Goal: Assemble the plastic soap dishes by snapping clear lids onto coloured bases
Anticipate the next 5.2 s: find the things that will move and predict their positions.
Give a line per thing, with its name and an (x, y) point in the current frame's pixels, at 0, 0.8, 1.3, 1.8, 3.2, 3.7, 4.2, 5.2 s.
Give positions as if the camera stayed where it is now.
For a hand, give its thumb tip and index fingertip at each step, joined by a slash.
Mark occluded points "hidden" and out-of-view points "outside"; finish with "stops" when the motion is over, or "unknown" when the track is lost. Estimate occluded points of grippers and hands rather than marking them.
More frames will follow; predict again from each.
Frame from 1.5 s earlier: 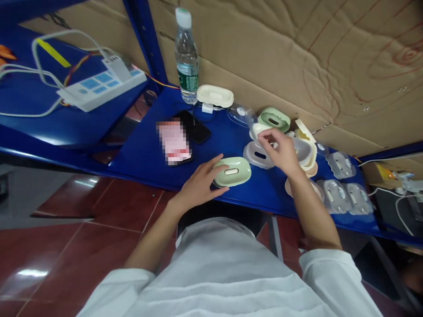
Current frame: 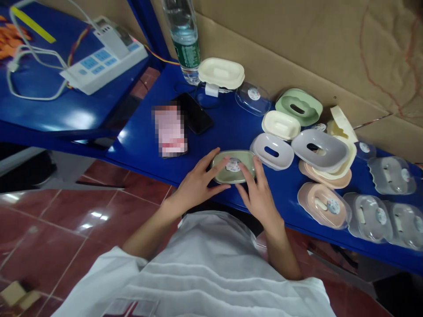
green slotted soap dish: (233, 167) (232, 155) (228, 144) (229, 143) (228, 133) stops
clear lid with sticker: (233, 165) (232, 153) (228, 143) (229, 141) (228, 129) stops
lavender slotted soap dish: (272, 151) (272, 151) (272, 151) (272, 151) (245, 159) (249, 176) (242, 170) (244, 176)
lavender slotted soap dish: (319, 150) (319, 150) (319, 150) (319, 150) (291, 147) (277, 138) stops
left hand: (227, 185)/(229, 158) (228, 170)/(226, 147) (222, 165)/(217, 147) (222, 166)/(225, 148) (231, 178)/(233, 169) (239, 203)/(242, 190) (231, 191)/(234, 184) (225, 191)/(232, 184)
right hand: (239, 185)/(241, 163) (239, 187)/(244, 163) (242, 185)/(246, 163) (250, 181)/(253, 164) (287, 145)/(281, 145) (266, 153)/(264, 147) (252, 160)/(250, 160) (248, 112)/(255, 87)

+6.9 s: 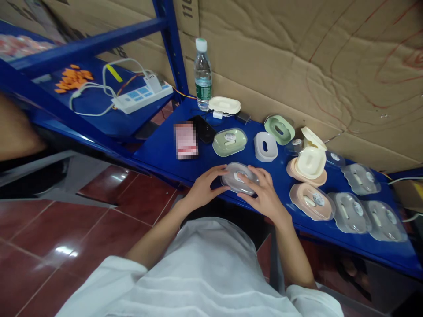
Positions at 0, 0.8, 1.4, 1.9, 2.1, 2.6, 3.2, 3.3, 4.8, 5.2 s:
green slotted soap dish: (229, 143) (229, 141) (241, 136) stops
clear lid with sticker: (229, 140) (230, 138) (242, 133) stops
lavender slotted soap dish: (241, 180) (243, 179) (233, 174) (219, 165) (217, 155) stops
clear lid with sticker: (241, 177) (244, 177) (234, 171) (219, 162) (217, 152) stops
lavender slotted soap dish: (266, 146) (266, 146) (266, 146) (266, 153) (261, 163) (261, 166) (250, 179) (250, 180) (250, 179) (246, 177)
cream soap dish tray: hidden hidden hidden hidden hidden hidden hidden hidden (250, 182) (255, 189)
green slotted soap dish: (279, 129) (279, 129) (279, 129) (279, 129) (279, 129) (277, 130) (268, 151) (268, 152) (269, 157) (269, 157)
left hand: (229, 188)/(229, 173) (224, 166)/(228, 155) (224, 185)/(227, 168) (213, 173)/(212, 166) (212, 166)/(213, 160) (253, 187)/(265, 177) (242, 191)/(249, 187) (242, 190)/(248, 187) (247, 195)/(252, 191) (247, 197)/(250, 187)
right hand: (240, 194)/(237, 176) (246, 192)/(251, 177) (242, 190)/(245, 168) (256, 166)/(259, 154) (260, 176)/(257, 167) (279, 131)/(287, 122) (268, 161)/(267, 154) (268, 162)/(267, 157) (267, 206)/(276, 186) (258, 194)/(258, 178)

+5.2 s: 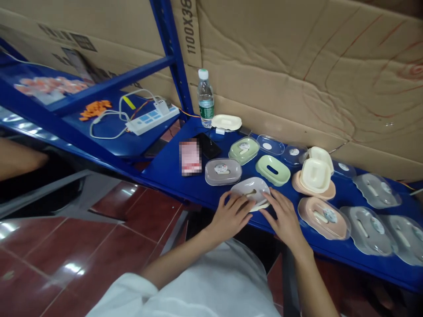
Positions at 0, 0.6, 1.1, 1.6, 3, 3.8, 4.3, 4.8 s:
clear lid with sticker: (270, 145) (270, 145) (270, 145) (270, 145) (259, 234) (253, 195) stops
left hand: (251, 213)/(254, 203) (249, 207)/(255, 201) (247, 210)/(257, 204) (239, 209)/(244, 205) (251, 265)/(247, 231) (243, 210)/(250, 189) (242, 211)/(247, 189) (242, 206)/(248, 187)
right hand: (263, 209)/(262, 193) (269, 203)/(265, 194) (266, 208)/(262, 194) (275, 189)/(276, 172) (266, 203)/(259, 206) (260, 214)/(256, 193) (260, 213)/(252, 195) (257, 213)/(253, 192)

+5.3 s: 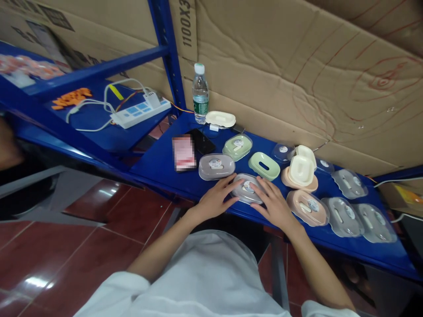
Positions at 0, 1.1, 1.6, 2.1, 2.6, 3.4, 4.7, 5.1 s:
lavender slotted soap dish: (248, 189) (255, 163) (263, 155) stops
clear lid with sticker: (248, 187) (255, 161) (263, 153) stops
green slotted soap dish: (264, 166) (279, 165) (248, 192) (229, 192) (248, 195) (250, 193) (244, 188) (244, 191)
clear lid with sticker: (284, 152) (284, 152) (284, 152) (284, 152) (284, 152) (284, 152) (292, 142) (267, 184)
left hand: (238, 198)/(243, 181) (251, 195)/(257, 179) (242, 206)/(247, 199) (222, 207)/(225, 200) (241, 209)/(244, 204) (245, 212)/(249, 202) (237, 202)/(239, 192) (236, 203)/(236, 195)
right hand: (254, 203)/(251, 183) (288, 186)/(288, 175) (279, 198)/(271, 187) (295, 182)/(293, 180) (269, 208)/(265, 191) (275, 203)/(270, 186) (293, 142)/(294, 137) (273, 173)/(268, 162)

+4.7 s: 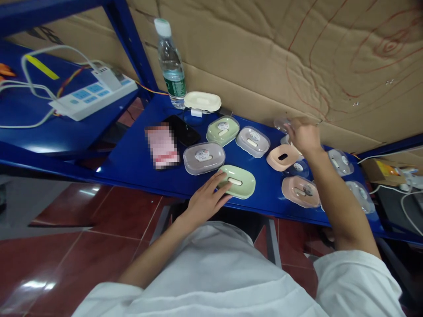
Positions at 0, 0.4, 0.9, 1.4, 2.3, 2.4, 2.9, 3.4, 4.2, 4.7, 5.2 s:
green slotted soap dish: (235, 181) (236, 184) (237, 188) (244, 194) (238, 191) (237, 191) (230, 186) (235, 185) (235, 176) (244, 170) (249, 165)
clear lid with sticker: (284, 126) (260, 176) (239, 182) (244, 193) (238, 190) (237, 189) (231, 185) (236, 183) (236, 174) (246, 167) (252, 162)
left hand: (229, 196)/(231, 186) (228, 198)/(228, 189) (230, 200)/(226, 171) (230, 202)/(238, 183) (231, 204)/(233, 177) (230, 204)/(234, 179) (227, 200)/(229, 177) (229, 198)/(227, 174) (225, 191)/(228, 168) (235, 182)/(238, 164) (239, 182)/(239, 163)
right hand: (285, 126)/(286, 121) (265, 163)/(260, 151) (258, 191)/(250, 182) (248, 208)/(251, 198) (245, 207)/(245, 192) (246, 207)/(243, 192) (245, 202)/(238, 189) (239, 199)/(235, 187) (241, 193)/(240, 176) (250, 184)/(248, 169) (251, 175)/(251, 160)

